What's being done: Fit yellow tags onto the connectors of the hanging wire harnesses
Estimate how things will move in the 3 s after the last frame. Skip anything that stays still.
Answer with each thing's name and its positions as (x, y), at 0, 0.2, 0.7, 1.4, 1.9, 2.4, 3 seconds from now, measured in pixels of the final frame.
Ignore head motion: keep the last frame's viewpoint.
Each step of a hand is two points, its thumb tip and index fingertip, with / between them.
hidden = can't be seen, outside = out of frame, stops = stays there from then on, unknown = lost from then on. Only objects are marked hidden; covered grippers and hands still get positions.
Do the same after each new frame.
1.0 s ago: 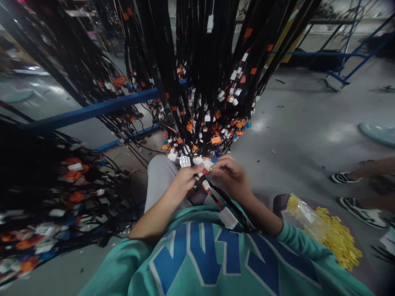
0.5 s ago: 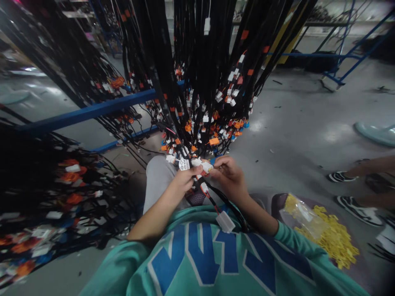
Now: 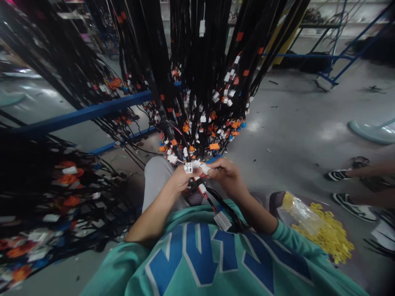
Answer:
black wire harness with connectors: (198, 178) (197, 175) (191, 173) (191, 177) (195, 179) (194, 178) (194, 174)
left hand: (203, 171)/(202, 166) (202, 168)/(200, 164) (192, 158)/(193, 164) (202, 177)/(204, 168) (208, 186)/(209, 182) (206, 179)/(203, 176) (192, 165)/(199, 162)
right hand: (206, 171)/(207, 170) (208, 166)/(206, 164) (205, 169)/(203, 167) (212, 159)/(210, 149) (209, 170)/(208, 160) (207, 172)/(204, 164) (202, 167)/(197, 161)

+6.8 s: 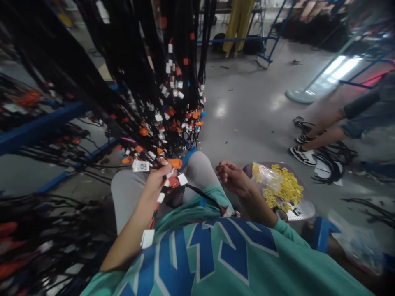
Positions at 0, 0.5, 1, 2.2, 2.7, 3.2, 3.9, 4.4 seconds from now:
black wire harness with connectors: (171, 177) (172, 184) (171, 183) (171, 184) (171, 185) (169, 185) (170, 178) (165, 172)
small yellow tag: hidden (191, 173) (181, 172) (180, 172) (180, 173) (178, 175) hidden hidden
left hand: (171, 167)/(167, 165) (176, 174)/(180, 171) (171, 171)/(175, 175) (172, 171)/(177, 173) (172, 173)/(175, 176) (173, 173)/(174, 178) (170, 164)/(172, 170) (161, 148)/(162, 161)
right hand: (223, 169)/(220, 169) (195, 175)/(194, 172) (184, 168)/(184, 175) (181, 171)/(182, 170) (180, 174)/(178, 170) (178, 176)/(178, 174) (182, 167)/(179, 162) (193, 176)/(193, 179)

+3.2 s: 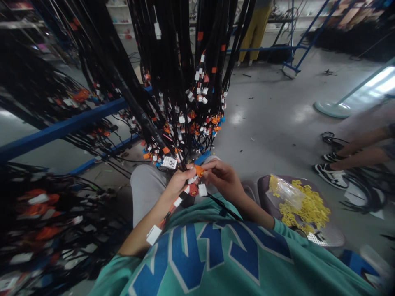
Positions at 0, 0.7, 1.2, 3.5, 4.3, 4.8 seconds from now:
black wire harness with connectors: (193, 181) (192, 175) (186, 168) (185, 185) (190, 183) (202, 182)
left hand: (197, 170)/(196, 175) (194, 161)/(193, 168) (187, 146)/(185, 158) unknown
right hand: (203, 173)/(202, 172) (205, 166)/(202, 161) (212, 177)/(210, 180) (219, 174)/(216, 165) (208, 177)/(202, 166) (273, 207)/(269, 209)

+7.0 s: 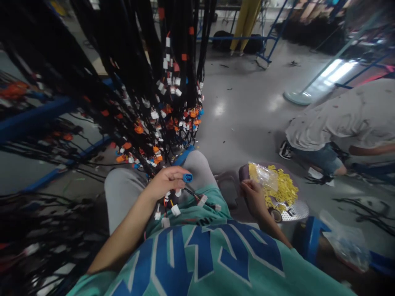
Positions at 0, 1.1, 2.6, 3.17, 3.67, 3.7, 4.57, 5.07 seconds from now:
black wire harness with connectors: (174, 189) (168, 198) (170, 199) (170, 199) (170, 199) (170, 199) (158, 189) (168, 178)
left hand: (187, 183)/(188, 176) (186, 190)/(188, 181) (184, 189)/(188, 182) (183, 189)/(187, 181) (184, 190)/(187, 182) (184, 190)/(187, 182) (104, 172)/(126, 171) (123, 167)/(141, 168)
right hand: (240, 182)/(242, 185) (189, 184)/(190, 189) (189, 186)/(188, 182) (186, 188)/(187, 184) (184, 189)/(187, 183) (184, 188)/(187, 183) (177, 194)/(175, 190) (185, 174)/(184, 174)

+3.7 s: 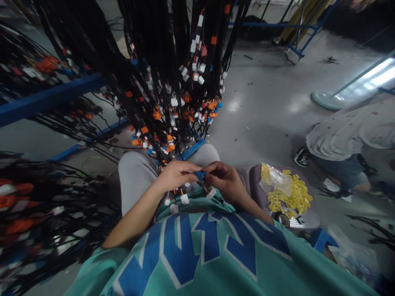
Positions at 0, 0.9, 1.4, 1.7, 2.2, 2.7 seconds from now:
black wire harness with connectors: (186, 186) (173, 174) (182, 165) (191, 167) (191, 167) (181, 167)
left hand: (199, 179)/(202, 172) (129, 149)/(147, 152) (140, 149)/(157, 152) unknown
right hand: (202, 177)/(204, 173) (189, 183)/(187, 178) (199, 164)/(198, 164) (200, 159)/(201, 161) (199, 160)/(199, 162) (189, 166)/(187, 165)

